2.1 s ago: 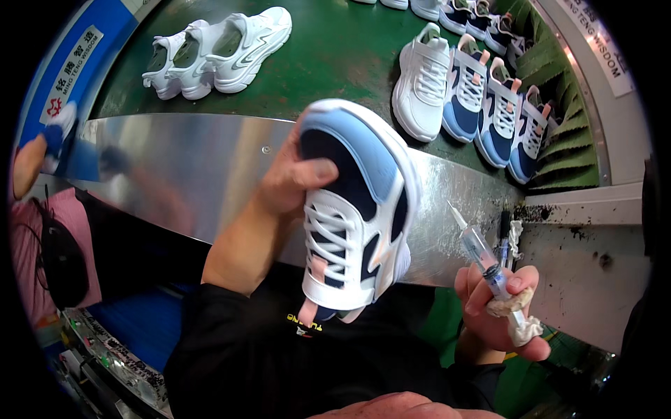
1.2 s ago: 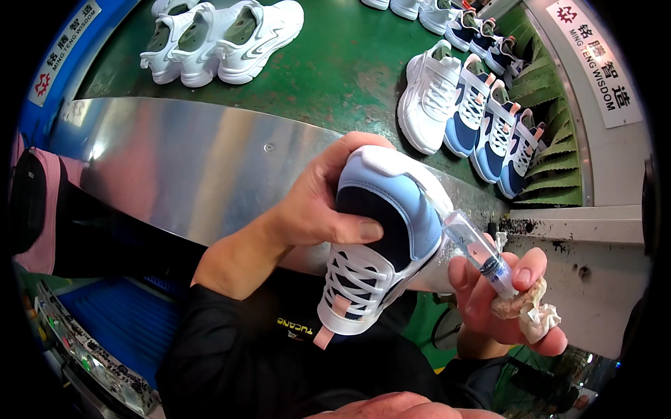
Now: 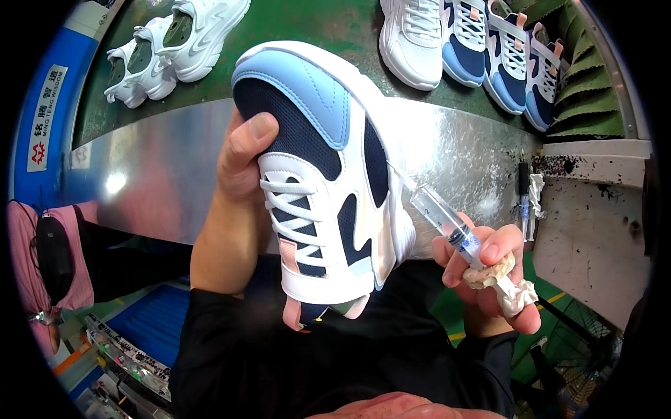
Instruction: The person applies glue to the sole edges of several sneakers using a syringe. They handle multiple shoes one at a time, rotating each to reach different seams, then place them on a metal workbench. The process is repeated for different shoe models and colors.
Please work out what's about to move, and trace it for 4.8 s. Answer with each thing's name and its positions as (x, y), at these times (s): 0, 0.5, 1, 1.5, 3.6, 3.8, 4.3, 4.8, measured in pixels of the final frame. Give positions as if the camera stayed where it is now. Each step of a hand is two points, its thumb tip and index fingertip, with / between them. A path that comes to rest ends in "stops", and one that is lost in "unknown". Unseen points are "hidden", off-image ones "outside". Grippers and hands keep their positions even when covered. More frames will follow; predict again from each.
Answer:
clear glue syringe: (457, 235) (441, 258) (433, 286) (426, 289) (438, 354) (458, 362) (463, 346) (448, 332)
navy, blue and white sneaker: (323, 183) (327, 179) (323, 185) (309, 190) (333, 235) (359, 237) (391, 225) (391, 204)
left hand: (253, 122)/(297, 81) (252, 91)/(295, 78) (241, 73)/(295, 66) (226, 91)/(262, 82) (345, 316)/(372, 282) (379, 307)/(405, 279) (422, 276)/(439, 250) (436, 263)/(456, 247)
right hand: (538, 339)/(486, 256) (514, 343)/(465, 273) (493, 357)/(449, 301) (469, 361)/(437, 305) outside/(438, 380) outside/(456, 388) (425, 405)/(445, 368) (412, 363)/(428, 347)

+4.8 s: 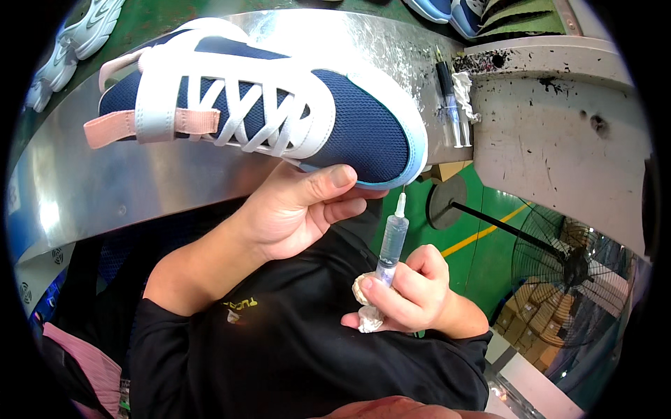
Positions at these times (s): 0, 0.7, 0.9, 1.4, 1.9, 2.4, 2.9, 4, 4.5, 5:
clear glue syringe: (388, 260) (379, 130) (373, 107) (377, 101) (377, 100) (374, 108) (409, 166) outside outside (270, 12)
navy, blue and white sneaker: (262, 105) (160, 150) (171, 23) outside stops
white sneaker: (92, 26) (92, 26) (92, 26) (92, 26) outside (114, 78) (129, 100) (45, 128) (32, 158) (50, 118)
left hand: (339, 167)/(366, 148) (151, 254)/(162, 195) (121, 104)/(138, 83) outside/(177, 3) unknown
right hand: (355, 308)/(366, 283) (340, 192)/(372, 130) (333, 170)/(368, 106) (332, 166)/(372, 107) (334, 168)/(373, 106) (334, 176)/(368, 115) (372, 220)/(404, 160) unknown

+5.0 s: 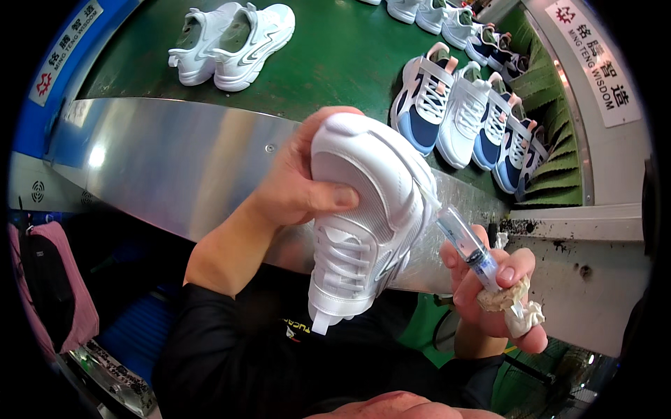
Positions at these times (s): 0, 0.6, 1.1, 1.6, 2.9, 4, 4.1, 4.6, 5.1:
clear glue syringe: (475, 257) (449, 248) (429, 259) (416, 292) (384, 275) (413, 342) (425, 349) (447, 359) (431, 349)
white sneaker: (367, 218) (375, 194) (372, 190) (346, 207) (298, 220) (325, 256) (336, 258) (380, 255) (395, 244)
left hand: (351, 204)/(362, 114) (318, 152)/(345, 120) (301, 117)/(338, 115) (284, 90)/(325, 92) (211, 251)/(215, 220) (327, 334)/(353, 301) (337, 333)/(366, 303) (394, 306)/(414, 286) (413, 291)/(427, 277)
right hand: (543, 353)/(507, 281) (508, 335)/(469, 266) (488, 328)/(447, 275) (471, 353)/(430, 305) (389, 350)/(385, 289) (447, 412)/(420, 358) outside/(432, 368) outside/(441, 378) (401, 382)/(417, 361)

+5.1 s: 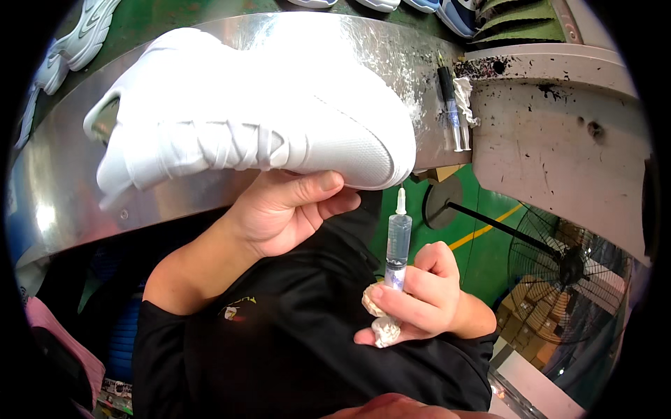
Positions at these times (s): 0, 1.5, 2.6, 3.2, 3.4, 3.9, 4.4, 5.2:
clear glue syringe: (396, 264) (405, 158) (425, 168) (415, 178) (424, 182) (448, 181) (428, 53) (141, 18)
white sneaker: (257, 117) outside outside stops
white sneaker: (88, 31) (88, 31) (106, 4) (138, 99) (136, 102) hidden (25, 133) (66, 162)
left hand: (329, 180)/(348, 151) outside (80, 35)/(77, 28) (60, 127)/(68, 91) (97, 42)/(121, 43) outside (103, 98)/outside (108, 167)/(125, 19)
right hand: (365, 322)/(376, 290) (410, 189)/(401, 168) (430, 191)/(426, 187) (418, 191)/(404, 174) (408, 235)/(410, 174) (462, 271)/(447, 182) (624, 304)/(556, 84) unknown

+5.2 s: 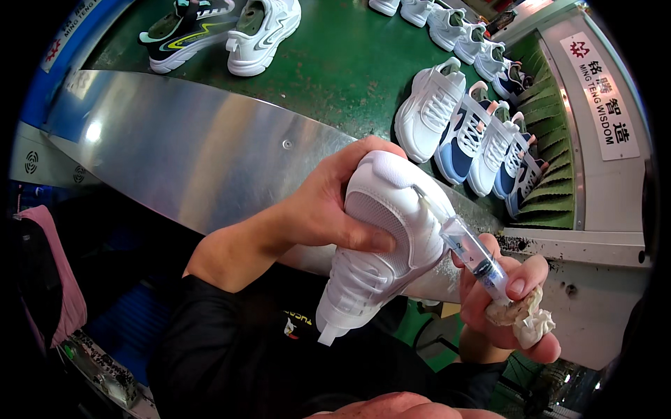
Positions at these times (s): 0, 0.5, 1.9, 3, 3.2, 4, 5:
clear glue syringe: (482, 267) (476, 271) (421, 304) (403, 289) (396, 283) (391, 290) (423, 365)
white sneaker: (386, 246) (386, 229) (347, 216) (290, 199) (284, 204) (321, 241) (357, 264)
left hand: (388, 258)/(406, 167) (378, 213)/(384, 132) (329, 97)/(368, 105) (228, 148)/(246, 144) (208, 193)/(217, 173) (288, 319)/(293, 274) (345, 331)/(373, 310)
right hand: (559, 358)/(516, 290) (529, 360)/(505, 295) (465, 362)/(432, 319) (410, 356)/(407, 305) (394, 349)/(400, 299) (390, 361)/(393, 309) outside/(431, 386)

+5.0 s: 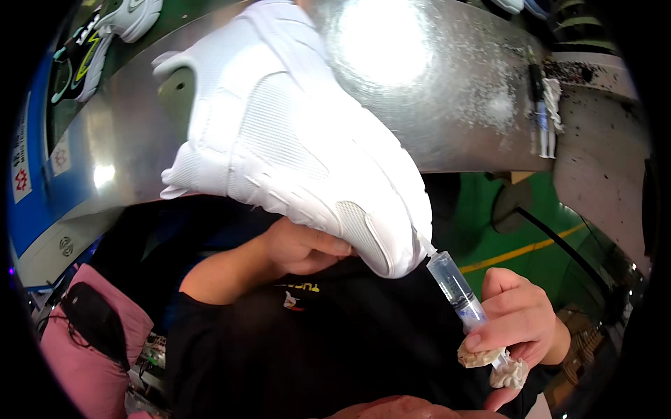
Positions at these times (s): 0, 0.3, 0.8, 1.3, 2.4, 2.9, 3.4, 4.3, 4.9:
clear glue syringe: (464, 302) (497, 307) (484, 285) (469, 267) (472, 108) (475, 116) (473, 109) (498, 169) (566, 152)
white sneaker: (304, 147) (363, 132) (393, 113) (378, 85) outside outside stops
white sneaker: (134, 17) (134, 17) (134, 17) (134, 17) (134, 17) (134, 17) outside (213, 51) (198, 39)
left hand: (339, 250)/(374, 208) (400, 213)/(434, 177) (428, 184)/(450, 156) (441, 163)/(469, 153) outside (149, 23)/(125, 28) (150, 8)/outside outside outside
right hand: (480, 415)/(469, 348) (475, 412)/(488, 351) (441, 355)/(463, 316) (425, 306)/(450, 287) (423, 162)/(466, 114) (422, 167)/(467, 116) (424, 164)/(467, 113) (501, 214)/(508, 157) (610, 328)/(600, 186)

